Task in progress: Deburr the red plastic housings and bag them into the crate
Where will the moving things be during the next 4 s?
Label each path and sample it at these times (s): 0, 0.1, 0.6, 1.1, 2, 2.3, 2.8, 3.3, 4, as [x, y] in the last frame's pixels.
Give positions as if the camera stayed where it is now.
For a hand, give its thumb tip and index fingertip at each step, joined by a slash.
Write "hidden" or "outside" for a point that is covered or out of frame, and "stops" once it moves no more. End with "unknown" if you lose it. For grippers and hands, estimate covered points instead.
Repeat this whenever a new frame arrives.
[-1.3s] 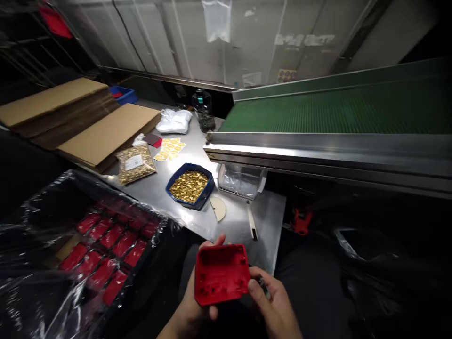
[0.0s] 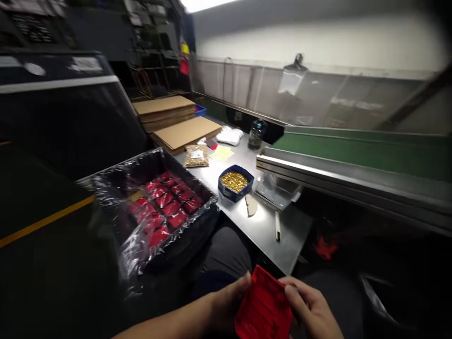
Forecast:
red plastic housing with black trim: [264, 307] [262, 301] [267, 269] [278, 259] [281, 271] [280, 273] [280, 276] stops
small metal clippers: hidden hidden [302, 265] [293, 260] [304, 268] [305, 270] [304, 270] [306, 273] [310, 274]
left hand: [250, 277]/[289, 318] [248, 266]/[289, 312] [255, 252]/[292, 284] [267, 245]/[296, 272] [271, 251]/[301, 288] [271, 251]/[302, 288] [268, 255]/[299, 293] stops

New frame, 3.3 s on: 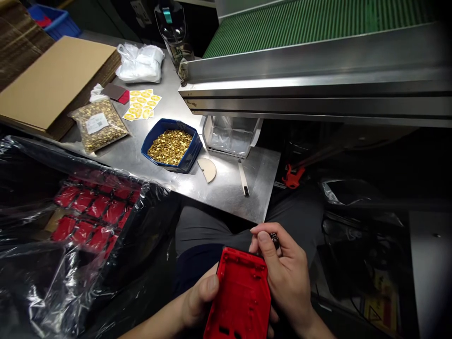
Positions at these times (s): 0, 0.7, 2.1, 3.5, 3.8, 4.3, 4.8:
red plastic housing with black trim: [239, 296] [240, 295] [227, 289] [237, 304] [236, 301] [238, 302] [240, 299]
small metal clippers: [274, 239] [279, 238] hidden [233, 263] [233, 260] [235, 262] [259, 254]
left hand: [217, 282]/[268, 292] [219, 279]/[269, 288] [207, 256]/[260, 277] [224, 287]/[257, 263] [226, 283]/[257, 265] [230, 283]/[260, 272] [228, 287]/[261, 272]
right hand: [258, 234]/[252, 235] [262, 233]/[256, 232] [282, 221]/[275, 222] [253, 278]/[238, 261] [255, 279]/[240, 259] [258, 285]/[243, 263] [263, 267]/[259, 250]

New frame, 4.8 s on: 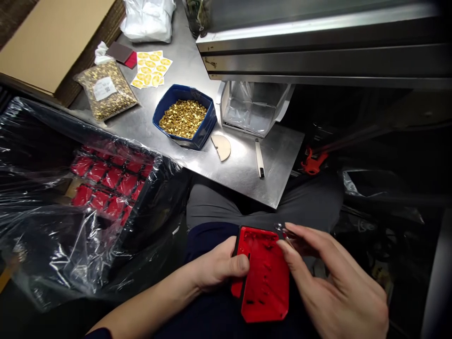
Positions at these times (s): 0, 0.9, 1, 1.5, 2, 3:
red plastic housing with black trim: [263, 275] [262, 262] [263, 263] [265, 266] [263, 267] [266, 278]
small metal clippers: [285, 234] [252, 279] [252, 279] [255, 283] [264, 276] hidden
left hand: [254, 263]/[282, 251] outside/[277, 237] outside/[276, 238] outside/[282, 242] outside/[279, 243] outside/[282, 241]
right hand: [288, 247]/[285, 229] [261, 287]/[255, 269] [262, 287]/[254, 270] [270, 285]/[259, 275] [274, 287]/[268, 266] [282, 301]/[276, 283]

